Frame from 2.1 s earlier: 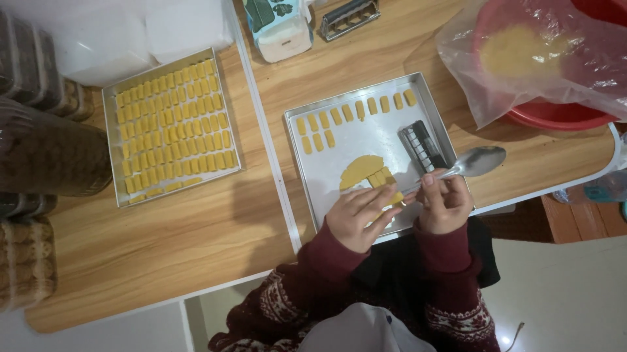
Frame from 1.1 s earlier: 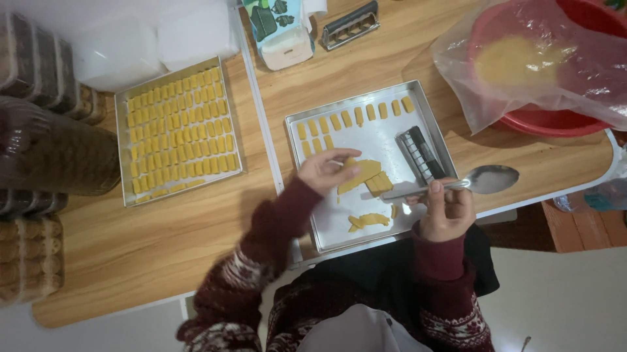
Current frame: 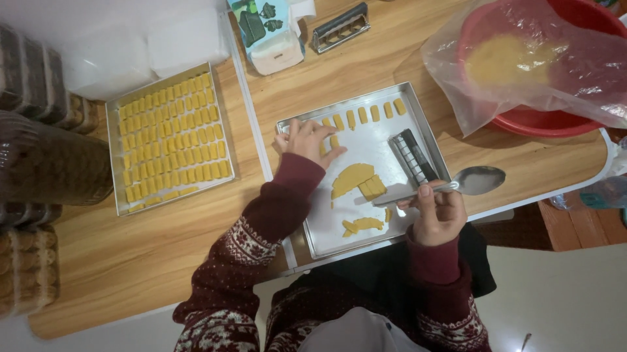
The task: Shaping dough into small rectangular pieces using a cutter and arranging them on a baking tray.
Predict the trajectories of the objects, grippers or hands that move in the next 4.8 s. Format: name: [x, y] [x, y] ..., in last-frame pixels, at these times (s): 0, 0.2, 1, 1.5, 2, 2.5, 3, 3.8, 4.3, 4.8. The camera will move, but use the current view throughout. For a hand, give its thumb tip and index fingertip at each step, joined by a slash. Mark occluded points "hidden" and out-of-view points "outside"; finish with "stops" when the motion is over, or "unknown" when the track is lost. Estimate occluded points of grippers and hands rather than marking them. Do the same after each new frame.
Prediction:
metal spoon: [441, 189] [441, 188] [393, 168] [384, 169] [382, 170] [369, 170] [359, 160] [351, 157] [376, 149] [440, 151]
left hand: [341, 149]/[336, 137] [338, 151]/[335, 139] [332, 157]/[341, 150] [321, 154]/[337, 148] [323, 155]/[337, 155] [323, 155]/[339, 155] [324, 150]/[336, 153] [332, 153]/[335, 155] [345, 176]/[349, 163] [385, 221]/[383, 208]
right hand: [426, 187]/[424, 186] [425, 186]/[422, 184] [371, 169]/[373, 172] [380, 169]/[366, 176] [380, 171]/[368, 177] [363, 166]/[359, 181] [348, 164]/[361, 174] [351, 168]/[356, 177] [373, 168]/[379, 177] [420, 159]/[420, 162]

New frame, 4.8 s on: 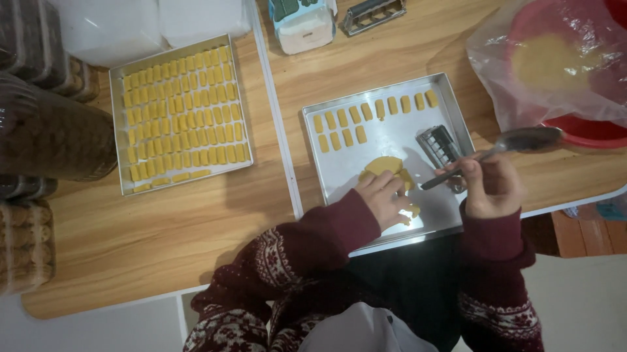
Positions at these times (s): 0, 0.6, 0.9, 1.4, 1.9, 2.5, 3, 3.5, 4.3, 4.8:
metal spoon: [487, 154] [494, 169] [500, 169] [463, 165] [466, 168] [459, 169] [465, 167] [454, 164] [459, 168] [465, 172]
small rectangular dough piece: hidden hidden hidden [412, 181] [412, 177] [406, 180] [415, 184] [417, 201] [411, 187] [408, 182]
left hand: [407, 219]/[404, 205] [426, 199]/[418, 190] [424, 192]/[417, 188] [418, 185]/[413, 180] [426, 184]/[423, 172] [424, 187]/[424, 170] [420, 196]/[422, 175] [424, 221]/[436, 190] [423, 202]/[422, 175] [419, 191]/[417, 179]
right hand: [464, 161]/[462, 163] [472, 163]/[474, 160] [482, 162]/[481, 158] [443, 164]/[449, 162] [444, 164]/[448, 164] [442, 165]/[443, 164] [455, 167]/[451, 166] [449, 170]/[442, 176] [445, 165]/[445, 173] [454, 171]/[453, 169]

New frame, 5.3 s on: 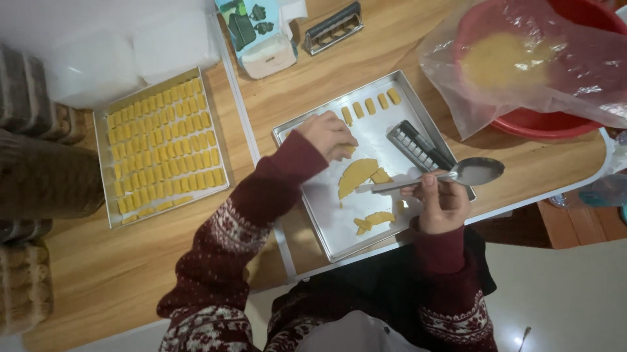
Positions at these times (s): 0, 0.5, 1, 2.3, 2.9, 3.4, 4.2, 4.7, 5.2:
metal spoon: [436, 179] [437, 180] [440, 170] [357, 160] [352, 163] [347, 166] [337, 156] [336, 153] [392, 147]
partly filled metal baking tray: [371, 163] [371, 163] [371, 163] [347, 165] [347, 165] [348, 166] [347, 166] [349, 166] [340, 168]
small rectangular dough piece: [348, 150] [345, 143] hidden [327, 141] stops
small rectangular dough piece: [378, 177] [378, 177] [378, 177] [378, 177] [378, 177] [378, 177] hidden hidden [364, 188]
left hand: [353, 158]/[350, 148] [348, 149]/[352, 141] [360, 154]/[361, 147] [280, 171]/[257, 131] [276, 174]/[258, 133] [274, 179]/[259, 134] [276, 184]/[255, 132] [277, 177]/[258, 133] [317, 184]/[308, 163]
right hand: [433, 176]/[429, 182] [429, 178]/[427, 184] [421, 165]/[418, 167] [353, 163]/[350, 141] [346, 164]/[342, 164] [346, 167]/[335, 168] [332, 160]/[341, 166] [335, 163]/[340, 166] [382, 152]/[389, 155]

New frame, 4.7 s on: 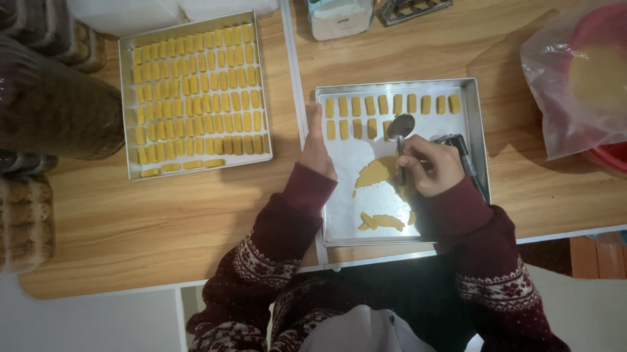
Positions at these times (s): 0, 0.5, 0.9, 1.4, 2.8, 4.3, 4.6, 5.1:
metal spoon: [401, 147] [479, 155] [472, 197] [465, 198] [465, 192] [440, 195] [439, 195] [469, 192]
small rectangular dough piece: hidden [404, 185] [398, 191] [394, 195] [399, 200] [405, 238] [404, 237] [404, 197]
left hand: [325, 159]/[317, 107] [384, 180]/[378, 155] [411, 216]/[411, 186] [407, 210]/[415, 194] [409, 220]/[411, 193] [404, 270]/[425, 242] [407, 276]/[432, 236] [410, 223]/[404, 195]
right hand: [398, 157]/[402, 161] [463, 159]/[472, 164] [461, 188]/[463, 189] [449, 192]/[447, 196] [456, 191]/[450, 190] [433, 199]/[431, 210] [434, 198]/[432, 208] [453, 189]/[467, 177]

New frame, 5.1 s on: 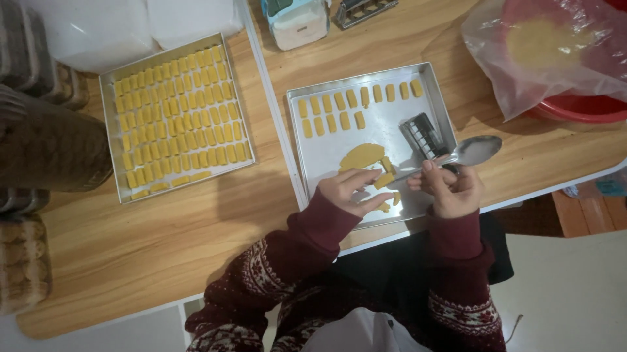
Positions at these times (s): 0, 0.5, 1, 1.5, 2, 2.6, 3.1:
metal spoon: [441, 162] [433, 169] [438, 168] [454, 168] stops
small rectangular dough piece: [384, 180] [378, 182] [381, 180] [366, 155] [372, 124] stops
left hand: [391, 199]/[381, 173] [386, 191]/[385, 176] [386, 190]/[384, 174] [375, 163]/[372, 149] [375, 129]/[377, 119] [368, 109]/[372, 108] [368, 114]/[364, 109]
right hand: [425, 162]/[437, 150] [422, 173]/[428, 157] [430, 171]/[434, 158] [453, 164]/[455, 158] [450, 165]/[453, 161] stops

